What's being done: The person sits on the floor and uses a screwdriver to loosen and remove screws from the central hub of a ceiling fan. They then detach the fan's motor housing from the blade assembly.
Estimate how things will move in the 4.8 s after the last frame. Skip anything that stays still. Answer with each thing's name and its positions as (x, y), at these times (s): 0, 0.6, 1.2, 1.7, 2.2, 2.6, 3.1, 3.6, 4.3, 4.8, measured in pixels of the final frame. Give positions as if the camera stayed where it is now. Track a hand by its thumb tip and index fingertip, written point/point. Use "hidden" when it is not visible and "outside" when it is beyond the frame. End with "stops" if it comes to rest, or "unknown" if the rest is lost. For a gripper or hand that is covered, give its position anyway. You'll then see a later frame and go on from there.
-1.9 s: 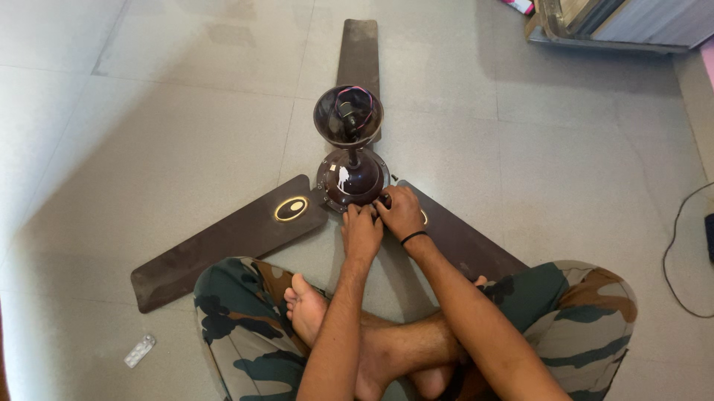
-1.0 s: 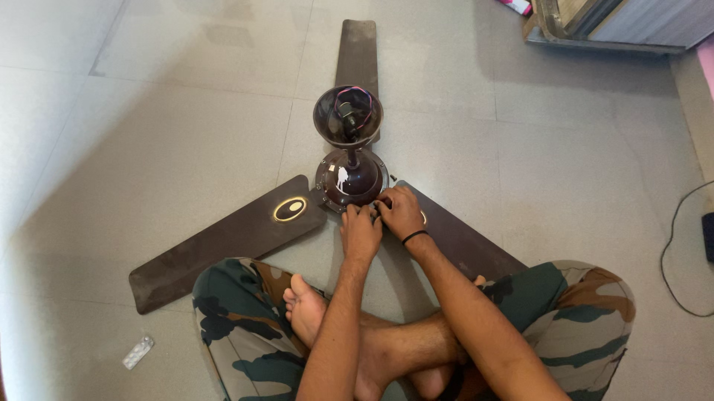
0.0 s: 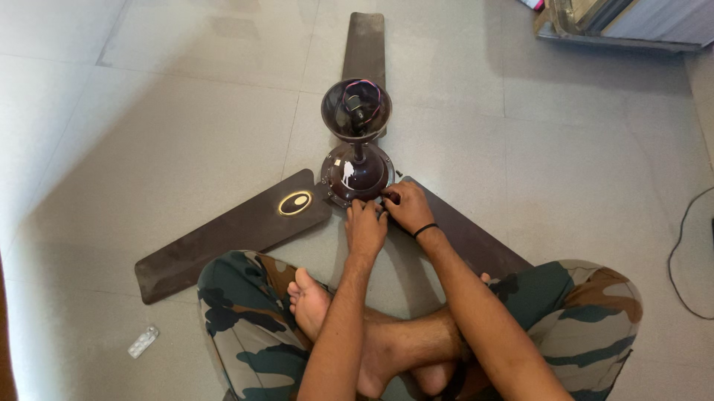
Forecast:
stubby black screwdriver: (392, 196) (391, 196) (390, 197) (393, 195) (410, 190) (411, 191) (402, 195) (393, 198) stops
right hand: (386, 200)/(384, 191) (386, 200)/(386, 194) (385, 198)/(387, 195) (388, 197)/(388, 190) (403, 244)/(410, 181) (405, 241)/(411, 183) (396, 200)/(398, 189) (388, 200)/(388, 198) stops

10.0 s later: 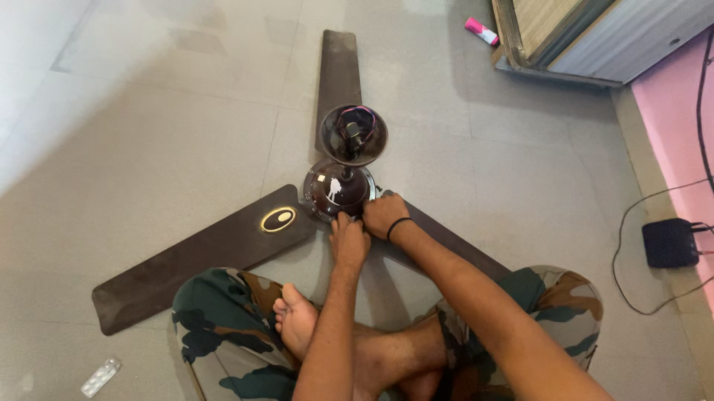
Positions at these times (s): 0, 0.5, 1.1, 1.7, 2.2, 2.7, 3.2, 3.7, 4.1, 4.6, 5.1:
stubby black screwdriver: hidden hidden hidden hidden hidden (371, 208) (385, 209) (400, 209) (383, 211) stops
right hand: (366, 217)/(375, 213) (365, 215)/(373, 216) (367, 214)/(375, 207) (370, 215)/(374, 211) (368, 212)/(374, 211) (368, 216)/(376, 212) (398, 215)/(411, 205) (393, 214)/(399, 200) (374, 210)/(375, 206) stops

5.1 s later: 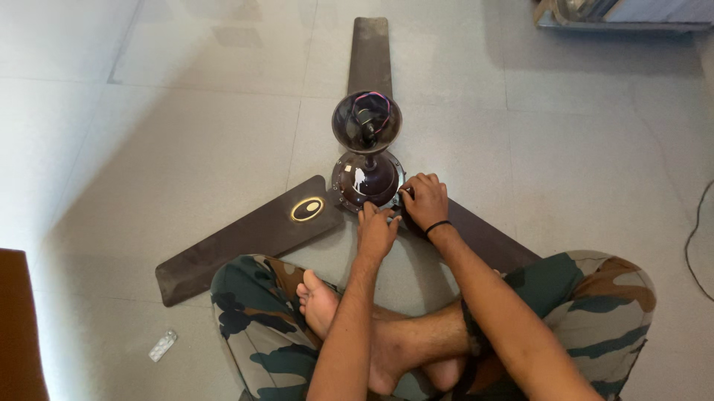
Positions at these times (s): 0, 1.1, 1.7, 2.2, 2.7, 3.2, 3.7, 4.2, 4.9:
right hand: (402, 192)/(404, 191) (395, 201)/(398, 200) (403, 193)/(407, 186) (404, 191)/(407, 190) (403, 189)/(409, 188) (404, 191)/(403, 186) (403, 190)/(404, 188) (400, 191)/(405, 187) (408, 190)/(422, 182)

